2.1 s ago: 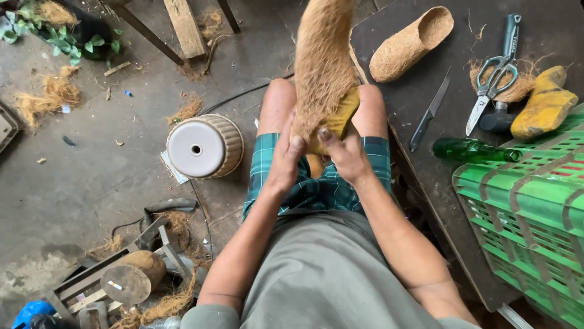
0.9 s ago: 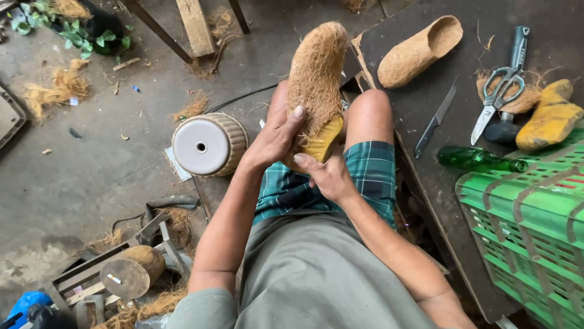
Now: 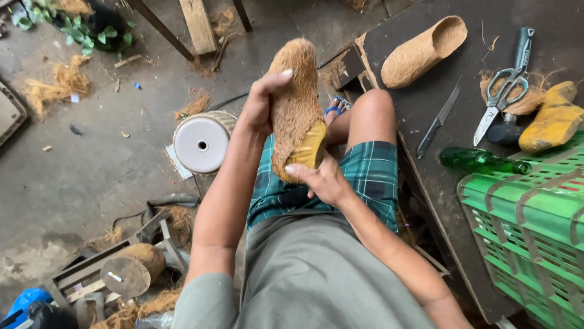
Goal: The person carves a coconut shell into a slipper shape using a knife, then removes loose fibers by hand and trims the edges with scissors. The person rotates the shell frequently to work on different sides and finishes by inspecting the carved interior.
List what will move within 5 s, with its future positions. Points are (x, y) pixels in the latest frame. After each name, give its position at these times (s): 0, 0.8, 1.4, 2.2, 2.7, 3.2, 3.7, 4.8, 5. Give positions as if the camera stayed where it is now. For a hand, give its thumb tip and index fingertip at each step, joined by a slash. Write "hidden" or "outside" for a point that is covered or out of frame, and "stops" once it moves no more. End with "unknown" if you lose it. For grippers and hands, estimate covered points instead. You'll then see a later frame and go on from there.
coconut fiber slipper: (295, 105) (284, 117) (293, 136) (283, 164) (250, 90) (334, 72) (358, 57) (362, 76) (359, 70)
yellow shoe last: (308, 148) (305, 156) (330, 166) (354, 186) (435, 136) (426, 117) (431, 114) (455, 118) (455, 118)
left hand: (292, 73)/(306, 70) (281, 81)/(288, 54) (288, 141)/(287, 73) (248, 142)/(239, 151) (232, 127)/(203, 76) (298, 129)/(289, 58) (335, 114)/(325, 60) (359, 117)/(331, 82) (365, 121)/(335, 90)
right hand: (286, 166)/(298, 157) (293, 176)/(299, 143) (322, 193)/(324, 158) (376, 225)/(363, 166) (431, 172)/(434, 158) (410, 138)/(423, 147) (413, 137)/(438, 141) (406, 111)/(417, 96) (376, 107)/(387, 83)

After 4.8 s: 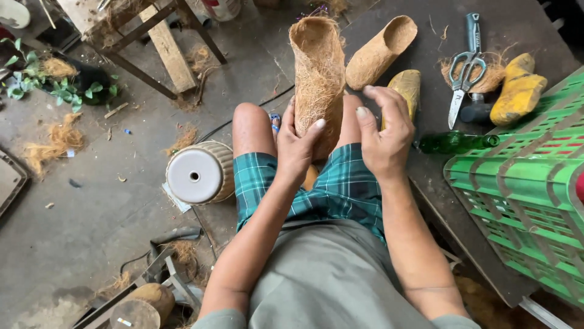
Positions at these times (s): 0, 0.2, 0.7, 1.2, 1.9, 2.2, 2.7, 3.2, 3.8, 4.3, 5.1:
coconut fiber slipper: (318, 82) (314, 77) (319, 115) (284, 103) (315, 131) (303, 119) (302, 129) (307, 126) (330, 114) (337, 113) (317, 96)
left hand: (323, 120)/(293, 94) (329, 123)/(298, 100) (303, 123)/(294, 95) (306, 125)/(278, 97) (290, 113)/(319, 111) (280, 118)/(288, 108) (270, 108)/(261, 87) (266, 125)/(256, 105) (309, 145)/(283, 110) (318, 149)/(318, 126) (317, 137)/(298, 112)
right hand: (359, 106)/(366, 90) (328, 107)/(335, 83) (332, 103)/(333, 97) (355, 118)/(346, 101) (347, 93)/(349, 76) (318, 143)/(335, 110) (341, 121)/(338, 106) (326, 129)/(330, 131) (335, 117)/(347, 120) (333, 125)/(338, 98) (338, 125)/(345, 100)

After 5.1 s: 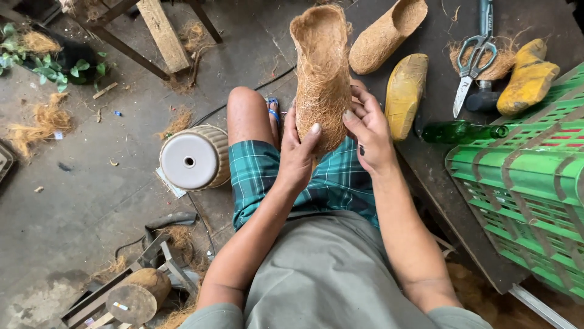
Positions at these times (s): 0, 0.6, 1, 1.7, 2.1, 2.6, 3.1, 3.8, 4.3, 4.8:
coconut fiber slipper: (322, 80) (324, 52) (346, 86) (328, 111) (336, 139) (338, 113) (311, 89) (319, 115) (291, 80) (293, 80)
left hand: (321, 124)/(300, 97) (332, 128)/(285, 73) (310, 151)/(311, 89) (281, 155)/(307, 95) (333, 142)/(356, 109) (348, 141)/(338, 92) (327, 106)/(303, 78) (295, 104)/(279, 104) (253, 80)/(267, 64) (260, 81)/(284, 68)
right hand: (343, 112)/(351, 85) (334, 106)/(344, 76) (386, 42)/outside (388, 78)/(375, 75) (370, 72)/(355, 73) (329, 88)/(331, 94) (372, 95)/(368, 87) (335, 73)/(332, 52) (332, 117)/(330, 104) (331, 121)/(327, 110)

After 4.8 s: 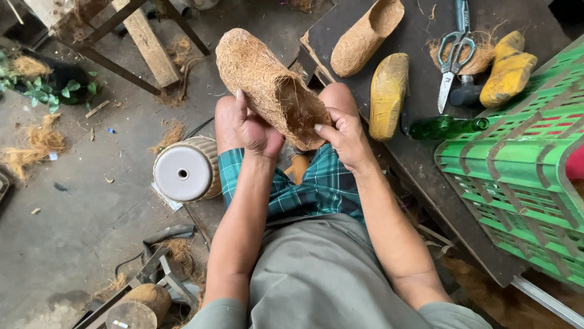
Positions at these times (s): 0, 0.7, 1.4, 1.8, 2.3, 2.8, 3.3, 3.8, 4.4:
coconut fiber slipper: (272, 88) (290, 69) (303, 33) (279, 40) (269, 52) (273, 44) (263, 32) (242, 35) (231, 43)
trimmed coconut fiber slipper: (367, 37) (383, 14) (397, 1) stops
scissors: (452, 67) (452, 67) (452, 67) (452, 67) (452, 67) (455, 52) (455, 55) (427, 84) (423, 93)
clump of loose coconut fiber: (465, 57) (465, 57) (465, 57) (465, 57) (465, 57) (465, 57) (465, 57) (465, 57) (435, 55)
left hand: (240, 91)/(263, 76) (262, 65)/(280, 54) (266, 26)/(295, 20) (236, 36)/(268, 18) (239, 38)/(264, 24) (227, 43)/(269, 18) (221, 37)/(255, 14) (201, 44)/(233, 17) (194, 49)/(234, 21)
right hand: (312, 125)/(308, 114) (372, 40)/(385, 42) (420, 94)/(419, 90) (402, 139)/(408, 125) (402, 131)/(405, 116) (459, 54)/(449, 54) (451, 65)/(441, 65) (434, 77)/(444, 81) (414, 88)/(428, 85)

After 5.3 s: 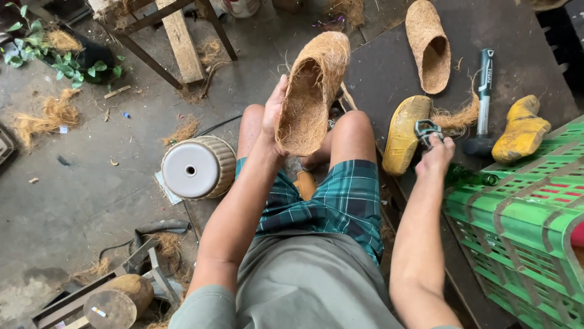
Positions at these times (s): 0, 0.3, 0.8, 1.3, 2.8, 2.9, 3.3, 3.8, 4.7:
coconut fiber slipper: (312, 91) (325, 112) (342, 141) (343, 142) (356, 159) (355, 160) (353, 157) (353, 158) (368, 165)
left hand: (280, 79)/(303, 75) (307, 86)/(342, 91) (295, 117)/(302, 111) (334, 149)/(313, 113) (332, 150)/(335, 147) (332, 153)/(333, 148) (335, 157)/(332, 155) (338, 162)/(332, 157) (344, 157)/(334, 160)
right hand: (434, 134)/(445, 133) (359, 149)/(370, 125) (350, 134)/(349, 132) (348, 153)/(356, 131) (355, 165)/(359, 152) (356, 165)/(359, 153) (351, 168)/(359, 155) (351, 167)/(357, 161) (376, 165)/(375, 147)

